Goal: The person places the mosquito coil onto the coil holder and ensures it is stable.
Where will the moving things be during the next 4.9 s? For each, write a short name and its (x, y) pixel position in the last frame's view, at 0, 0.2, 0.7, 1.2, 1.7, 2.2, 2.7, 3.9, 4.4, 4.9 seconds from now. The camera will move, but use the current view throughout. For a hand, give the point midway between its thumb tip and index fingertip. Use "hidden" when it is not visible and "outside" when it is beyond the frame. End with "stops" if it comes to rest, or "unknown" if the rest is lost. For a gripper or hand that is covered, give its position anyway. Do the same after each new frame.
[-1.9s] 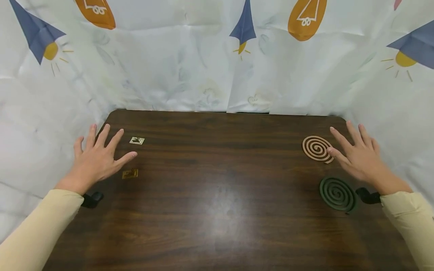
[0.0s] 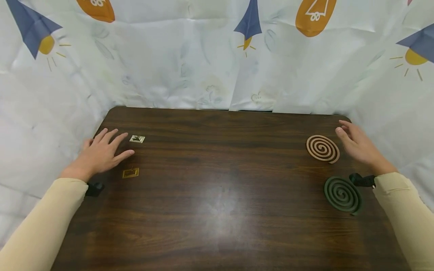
tan mosquito coil: (322, 148) (322, 148) (322, 148) (322, 148) (322, 148) (322, 148) (322, 149) (319, 150) (316, 148) (313, 145)
left hand: (121, 143) (123, 143) (126, 146) (127, 147) (130, 146) (129, 148) stops
right hand: (335, 124) (336, 124) (332, 129) (330, 133) (326, 139) (328, 142) (329, 144) (323, 147) (319, 144) (315, 139)

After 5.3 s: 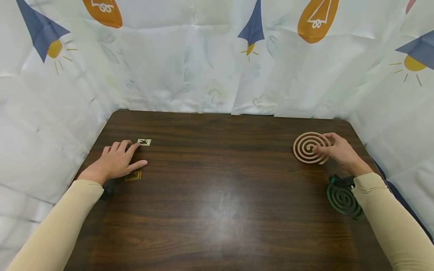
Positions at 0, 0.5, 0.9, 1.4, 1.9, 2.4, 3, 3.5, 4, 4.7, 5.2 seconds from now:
tan mosquito coil: (311, 148) (311, 147) (311, 146) (307, 143) (299, 141) (292, 141) (279, 140) (270, 138) (260, 137) (251, 135) (243, 133)
right hand: (312, 141) (308, 142) (306, 141) (303, 140) (295, 138) (287, 137) (275, 135) (266, 135) (256, 133) (245, 130) (237, 129)

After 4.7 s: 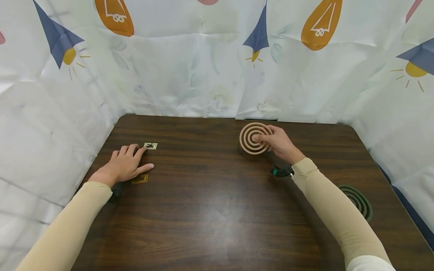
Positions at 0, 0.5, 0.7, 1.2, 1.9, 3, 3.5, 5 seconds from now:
tan mosquito coil: (256, 139) (248, 136) (244, 137) (235, 137) (221, 139) (200, 142) (192, 142) (176, 143)
right hand: (250, 133) (243, 133) (239, 133) (229, 133) (215, 134) (193, 138) (185, 138) (169, 139)

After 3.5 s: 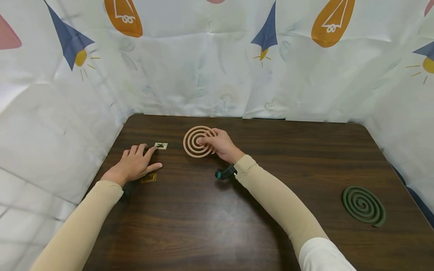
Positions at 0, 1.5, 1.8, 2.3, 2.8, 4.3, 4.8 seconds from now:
tan mosquito coil: (199, 142) (184, 142) (181, 143) (175, 142) (175, 142) (164, 141) (163, 141)
right hand: (192, 138) (177, 139) (174, 139) (169, 139) (168, 139) (159, 137) (158, 138)

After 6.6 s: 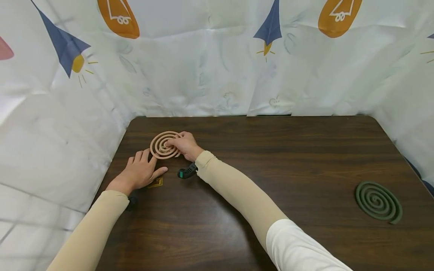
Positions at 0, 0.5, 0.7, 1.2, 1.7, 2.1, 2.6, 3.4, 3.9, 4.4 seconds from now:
right hand: (160, 141) (161, 141) (161, 141) (161, 141) (161, 140) (161, 142) (162, 142) (165, 142) (169, 131) (175, 132)

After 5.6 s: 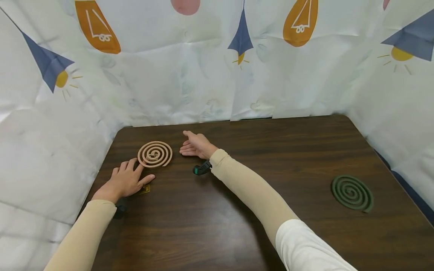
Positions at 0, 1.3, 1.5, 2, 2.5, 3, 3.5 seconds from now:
left hand: (141, 169) (131, 173) (128, 176) (128, 183) (129, 190) (130, 195) (129, 197)
right hand: (175, 138) (204, 130) (208, 129) (225, 130) (240, 132) (261, 140) (285, 144)

